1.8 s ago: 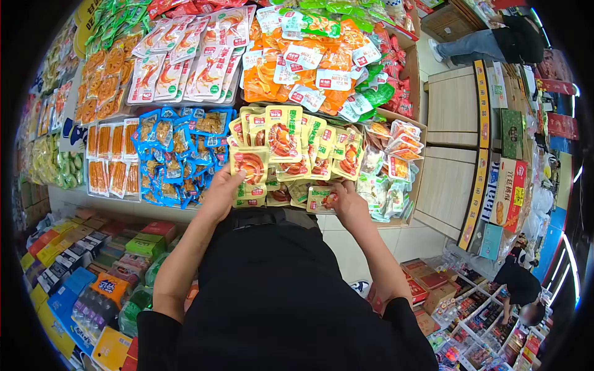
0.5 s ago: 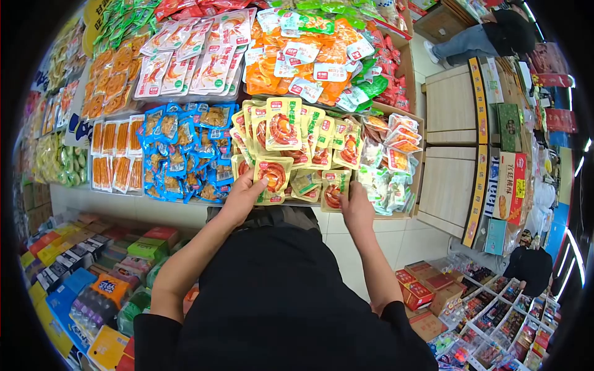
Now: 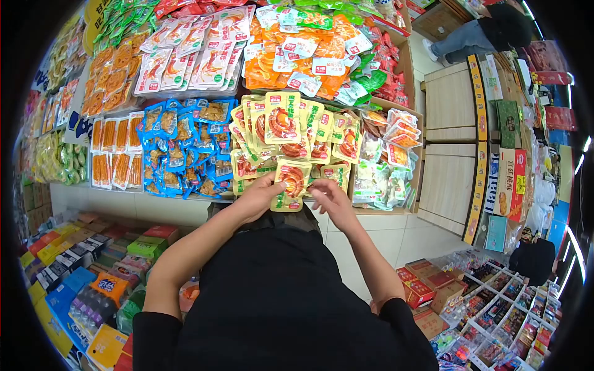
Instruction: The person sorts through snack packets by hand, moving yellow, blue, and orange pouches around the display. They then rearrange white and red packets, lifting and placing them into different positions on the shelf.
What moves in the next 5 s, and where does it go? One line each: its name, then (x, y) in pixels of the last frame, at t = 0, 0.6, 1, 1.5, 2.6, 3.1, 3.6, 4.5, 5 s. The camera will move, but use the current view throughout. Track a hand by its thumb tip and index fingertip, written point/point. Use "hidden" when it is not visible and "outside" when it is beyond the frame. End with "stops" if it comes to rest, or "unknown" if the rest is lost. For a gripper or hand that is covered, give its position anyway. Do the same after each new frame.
yellow snack pouch: (291, 185) (335, 186) (338, 183) (339, 172) stops
yellow snack pouch: (348, 141) (348, 141) (348, 141) (353, 144) (319, 185) (321, 183) (321, 181) (309, 176) (309, 176)
yellow snack pouch: (282, 117) (282, 117) (282, 117) (282, 117) (282, 117) (282, 117) (282, 117) (280, 117) (301, 190)
left hand: (286, 182)/(295, 176) (294, 187)/(299, 188) (290, 183)/(296, 184) (287, 181)/(293, 183) (286, 178)/(292, 180) (287, 176)/(292, 178) (286, 175)/(291, 177) (283, 175)/(290, 176) (278, 178)/(284, 177)
right hand: (315, 190)/(315, 191) (340, 191)/(347, 178) (333, 188)/(343, 175) (363, 155)/(360, 158) (325, 195)/(339, 206) (338, 205)/(330, 178) (328, 204)/(328, 178) (296, 143)/(291, 123) (331, 196)/(321, 185)

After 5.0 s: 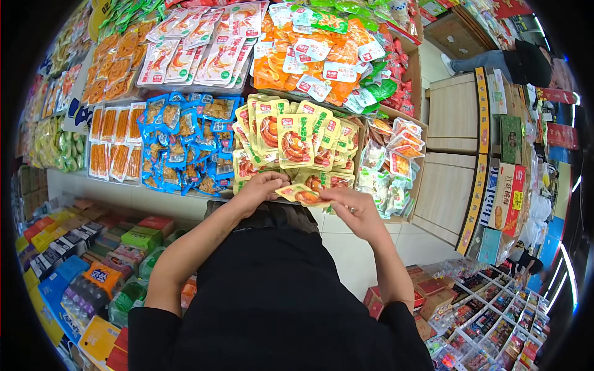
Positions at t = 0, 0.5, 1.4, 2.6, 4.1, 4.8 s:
yellow snack pouch: (303, 195) (303, 196) (292, 181) (289, 189) hidden hidden
yellow snack pouch: (270, 124) (270, 124) (270, 124) (270, 124) (300, 186) (276, 187)
left hand: (280, 181)/(286, 180) (283, 188)/(284, 186) (273, 185)/(267, 188) (267, 189)/(266, 189) (270, 185)/(272, 187) (253, 190)/(250, 191)
right hand: (334, 205)/(325, 194) (328, 205)/(319, 192) (313, 174)/(318, 166) (308, 182)/(317, 181) (318, 180)/(319, 181) (296, 185)/(298, 176)

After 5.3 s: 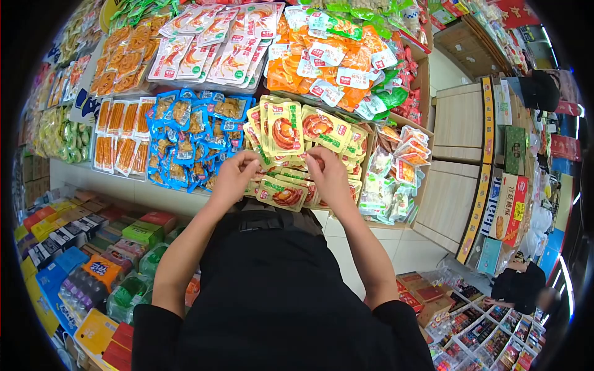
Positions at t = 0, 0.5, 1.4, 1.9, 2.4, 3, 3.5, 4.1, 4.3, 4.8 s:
yellow snack pouch: (324, 128) (324, 128) (324, 128) (324, 128) (324, 128) (324, 128) (321, 129) (336, 132) (324, 131) (318, 134)
yellow snack pouch: (285, 128) (294, 129) (305, 188) (308, 189) (302, 179) stops
yellow snack pouch: hidden (272, 121) (277, 122) (278, 121) (279, 120) (285, 122) (264, 137) (283, 134) (286, 134) (288, 131)
left hand: (257, 164)/(258, 163) (261, 143)/(259, 135) (264, 143)/(264, 139) (263, 137)/(265, 134) (264, 137)/(267, 135) (269, 127)/(268, 134) (250, 140)/(248, 145) (269, 133)/(266, 138) (273, 133)/(268, 136) (274, 127)/(270, 130)
right hand: (309, 158)/(311, 152) (305, 147)/(306, 148) (328, 181)/(328, 178) (325, 189)/(334, 191) (323, 178)/(325, 187) (305, 204)/(303, 202) (325, 156)/(339, 132) (326, 150)/(348, 127) (311, 151)/(336, 130) (304, 159)/(326, 130)

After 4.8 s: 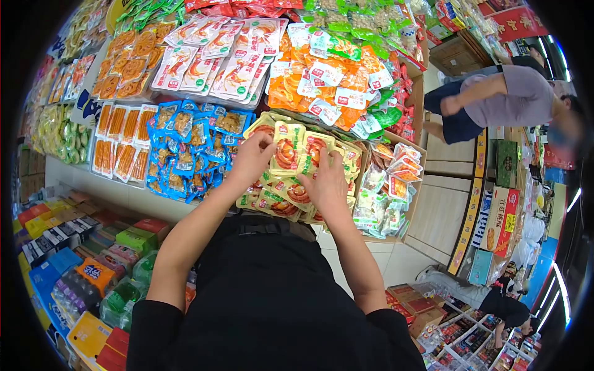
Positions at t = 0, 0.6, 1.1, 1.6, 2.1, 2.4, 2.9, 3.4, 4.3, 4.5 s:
yellow snack pouch: (261, 130) (261, 136) (269, 138) (292, 152) (286, 157) stops
white and green snack packet: hidden hidden hidden hidden (377, 178) (376, 179) (375, 181) (382, 214) hidden hidden
left hand: (274, 144)/(270, 146) (252, 131)/(248, 127) (260, 110)/(262, 109) (284, 135)/(288, 120) (267, 163)/(250, 132) (270, 162)/(251, 130) (272, 160)/(261, 129) unknown
right hand: (301, 175)/(323, 148) (292, 178)/(294, 148) (291, 178)/(298, 147) (297, 178)/(314, 145) (297, 177)/(313, 145) (376, 161)/(382, 154) (376, 172)/(376, 166) (385, 204)/(384, 200) (363, 189)/(371, 183) (361, 191)/(372, 182)

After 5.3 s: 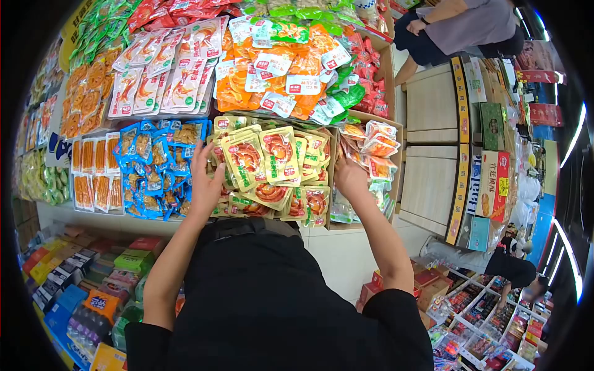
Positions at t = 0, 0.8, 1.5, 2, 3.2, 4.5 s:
right hand: (336, 169)/(341, 166) (357, 159)/(360, 148) (342, 163)/(351, 143) (350, 157)/(354, 144) (350, 168)/(353, 153) (285, 140)/(285, 130)

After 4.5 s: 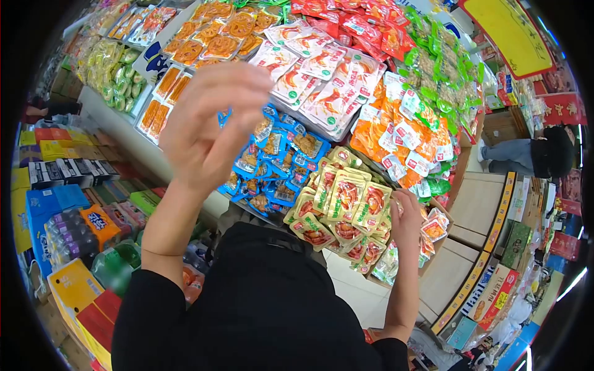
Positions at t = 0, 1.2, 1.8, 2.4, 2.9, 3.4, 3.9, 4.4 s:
yellow snack pouch: (372, 206) (388, 232) (392, 246) (373, 240) stops
yellow snack pouch: hidden (332, 209) (346, 203) (345, 205) (347, 205) stops
white and green snack packet: hidden hidden hidden hidden hidden (412, 272) (409, 266) (400, 257)
left hand: (250, 94)/(253, 73) (303, 200)/(311, 187) (316, 239)/(337, 228) (309, 242)/(327, 229) (313, 244)/(334, 230) (317, 239)/(336, 222) (321, 225)/(322, 218) (345, 194)/(341, 190)
right hand: (394, 202)/(397, 195) (400, 226)/(411, 216) (404, 245)/(409, 242) (382, 246)/(383, 251) (393, 263)/(403, 263) (375, 276)/(397, 257) (395, 268)/(402, 266) (408, 263)/(406, 263)

